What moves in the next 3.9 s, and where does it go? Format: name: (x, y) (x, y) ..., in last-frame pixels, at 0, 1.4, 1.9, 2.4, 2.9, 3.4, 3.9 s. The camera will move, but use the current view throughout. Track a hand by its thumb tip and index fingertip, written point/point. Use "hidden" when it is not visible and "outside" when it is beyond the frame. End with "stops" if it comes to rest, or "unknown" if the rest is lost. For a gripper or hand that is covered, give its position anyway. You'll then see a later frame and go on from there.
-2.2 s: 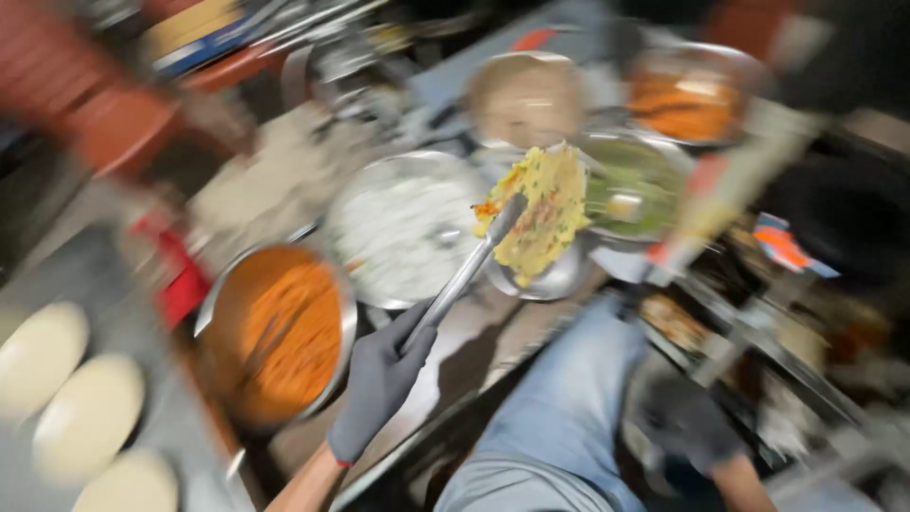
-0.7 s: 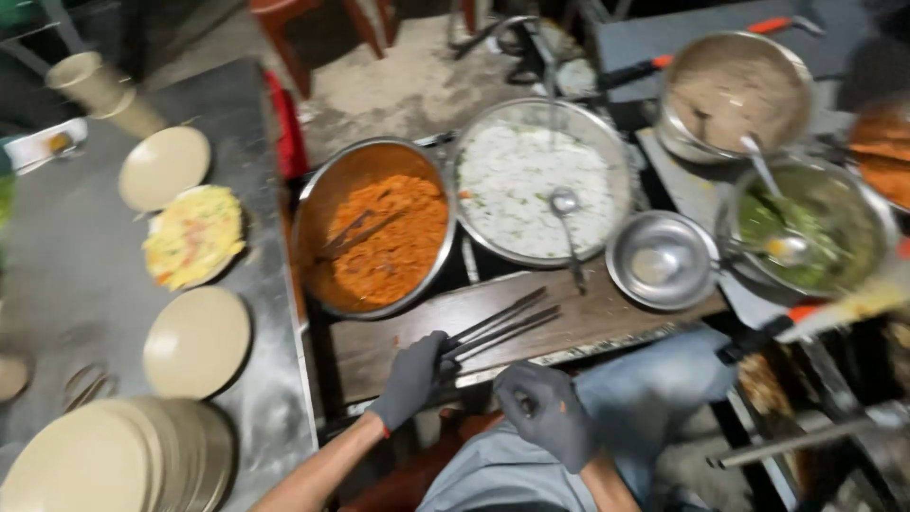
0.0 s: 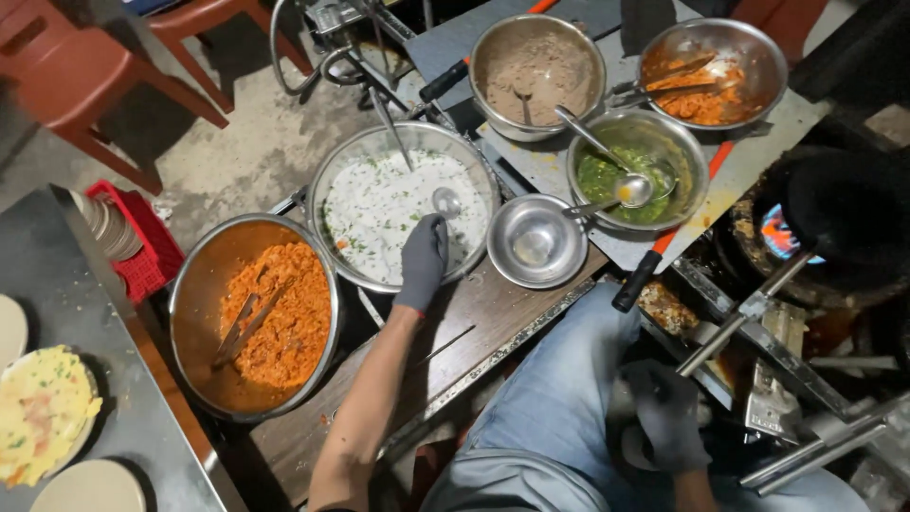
small steel batter ladle: (444, 216) (379, 271) (619, 232) outside outside outside outside
round black long-handled press iron: (846, 206) (846, 206) outside outside outside outside outside
left hand: (448, 230)/(441, 221) (330, 302)/(347, 296) (482, 238)/(504, 233) (854, 207)/(856, 207) (895, 220)/outside (887, 199)/(905, 182) (897, 185)/(899, 190)
right hand: (634, 376)/(626, 373) (626, 392)/(639, 397) (707, 398)/(712, 388) outside outside outside outside

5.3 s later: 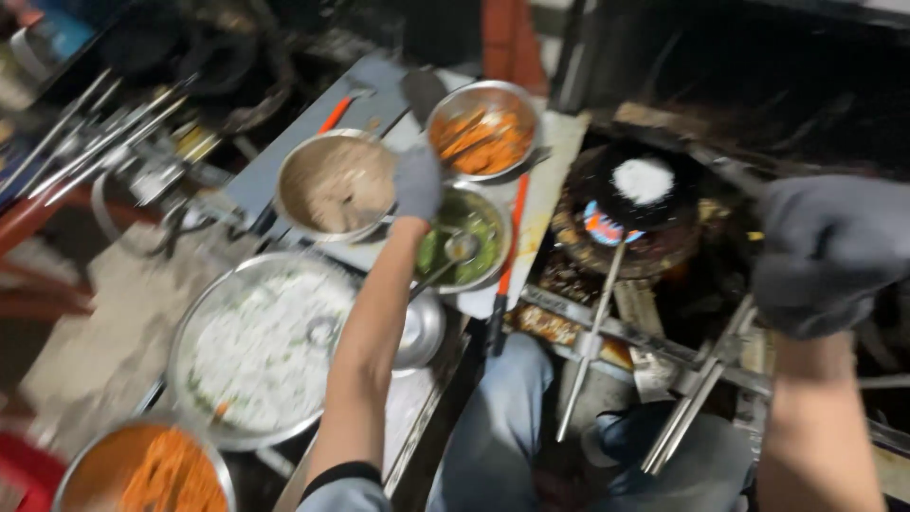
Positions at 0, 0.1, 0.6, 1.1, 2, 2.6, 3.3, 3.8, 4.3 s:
sauce-stained metal tongs: (455, 142) (455, 142) (471, 125) (472, 128) (454, 137) (440, 141) stops
round black long-handled press iron: (638, 185) (637, 179) (660, 172) (656, 165) (660, 169) stops
left hand: (438, 164)/(432, 156) (428, 154)/(420, 154) (446, 139)/(444, 143) (457, 126)/(455, 129) (434, 159)/(428, 150) (425, 163)/(420, 157) stops
right hand: (813, 210)/(790, 246) (829, 219)/(800, 254) (863, 200)/(788, 243) (845, 207)/(781, 239) (834, 173)/(811, 232) (841, 181)/(827, 217) (817, 172)/(827, 220) (819, 193)/(831, 222) (800, 187)/(828, 221)

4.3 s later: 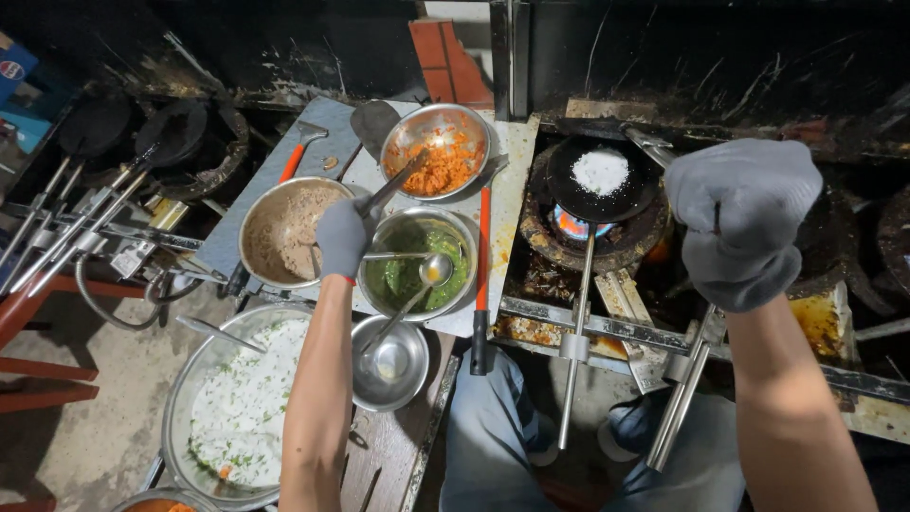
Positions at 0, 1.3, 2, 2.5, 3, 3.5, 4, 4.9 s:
sauce-stained metal tongs: (391, 185) (528, 168) (577, 168) (568, 172) (568, 170) (428, 174) (418, 181) (418, 181)
round black long-handled press iron: (600, 179) (634, 162) (641, 155) (641, 154) (644, 155) (632, 180) (622, 184) (608, 178)
clump of orange topping: hidden (635, 117) (675, 118) (675, 125) (675, 125) (675, 125) hidden hidden
left hand: (378, 209)/(372, 201) (495, 203)/(488, 189) (554, 200)/(548, 183) (550, 197)/(541, 191) (549, 194)/(544, 188) (418, 194)/(407, 181) (582, 360)/(572, 331) (586, 439)/(584, 422)
right hand: (702, 201)/(736, 231) (833, 149)/(769, 173) (760, 79)/(748, 157) (763, 86)/(731, 156) (774, 120)/(693, 128) (631, 315)/(646, 325) (556, 410)/(557, 395) (563, 350)/(563, 370)

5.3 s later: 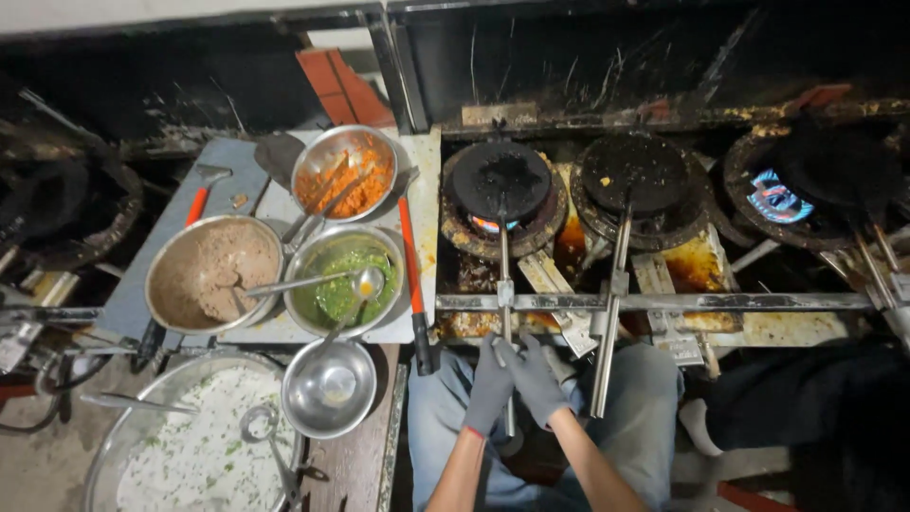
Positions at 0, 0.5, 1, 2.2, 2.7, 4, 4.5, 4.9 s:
left hand: (519, 360)/(497, 338) (515, 382)/(513, 390) (504, 409)/(513, 399) (452, 317)/(429, 292) (482, 337)/(454, 308) (514, 376)/(500, 350) (513, 377)/(495, 353) (507, 380)/(500, 352)
right hand: (504, 348)/(521, 338) (482, 316)/(489, 325) (491, 329)/(485, 342) (529, 271)/(529, 290) (503, 276)/(526, 312) (486, 304)/(511, 318) stops

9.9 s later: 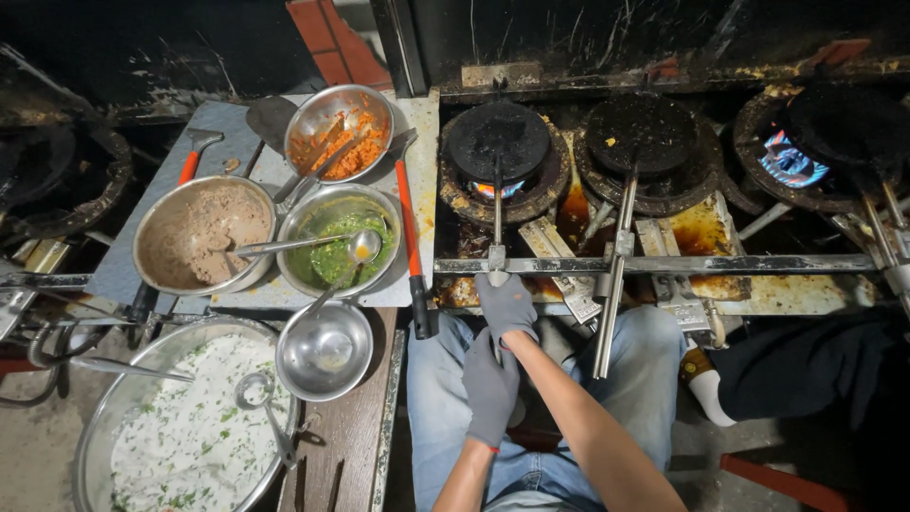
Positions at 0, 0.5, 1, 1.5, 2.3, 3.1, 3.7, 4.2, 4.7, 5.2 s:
round black long-handled press iron: (499, 141) (498, 142) (494, 144) (488, 147) (495, 140) (486, 153) (481, 153) (484, 156) (496, 148) (505, 155)
orange-handled metal scraper: (408, 218) (408, 218) (408, 218) (408, 218) (408, 218) (408, 218) (408, 218) (426, 245) (459, 261) (458, 220)
left hand: (507, 346)/(489, 328) (508, 345)/(500, 334) (506, 346)/(500, 334) (502, 343)/(499, 343) (507, 357)/(506, 362) (495, 424)/(479, 404) (431, 329)/(405, 308) (435, 339)/(423, 337) (437, 341)/(436, 320) (428, 282)/(432, 262)
right hand: (478, 276)/(501, 286) (480, 278)/(488, 290) (479, 271)/(480, 289) (477, 270)/(485, 291) (480, 296)/(481, 314) (480, 296)/(481, 304) (478, 342)/(486, 311) (466, 396)/(487, 395) (516, 125)/(523, 135) (514, 42)/(506, 45)

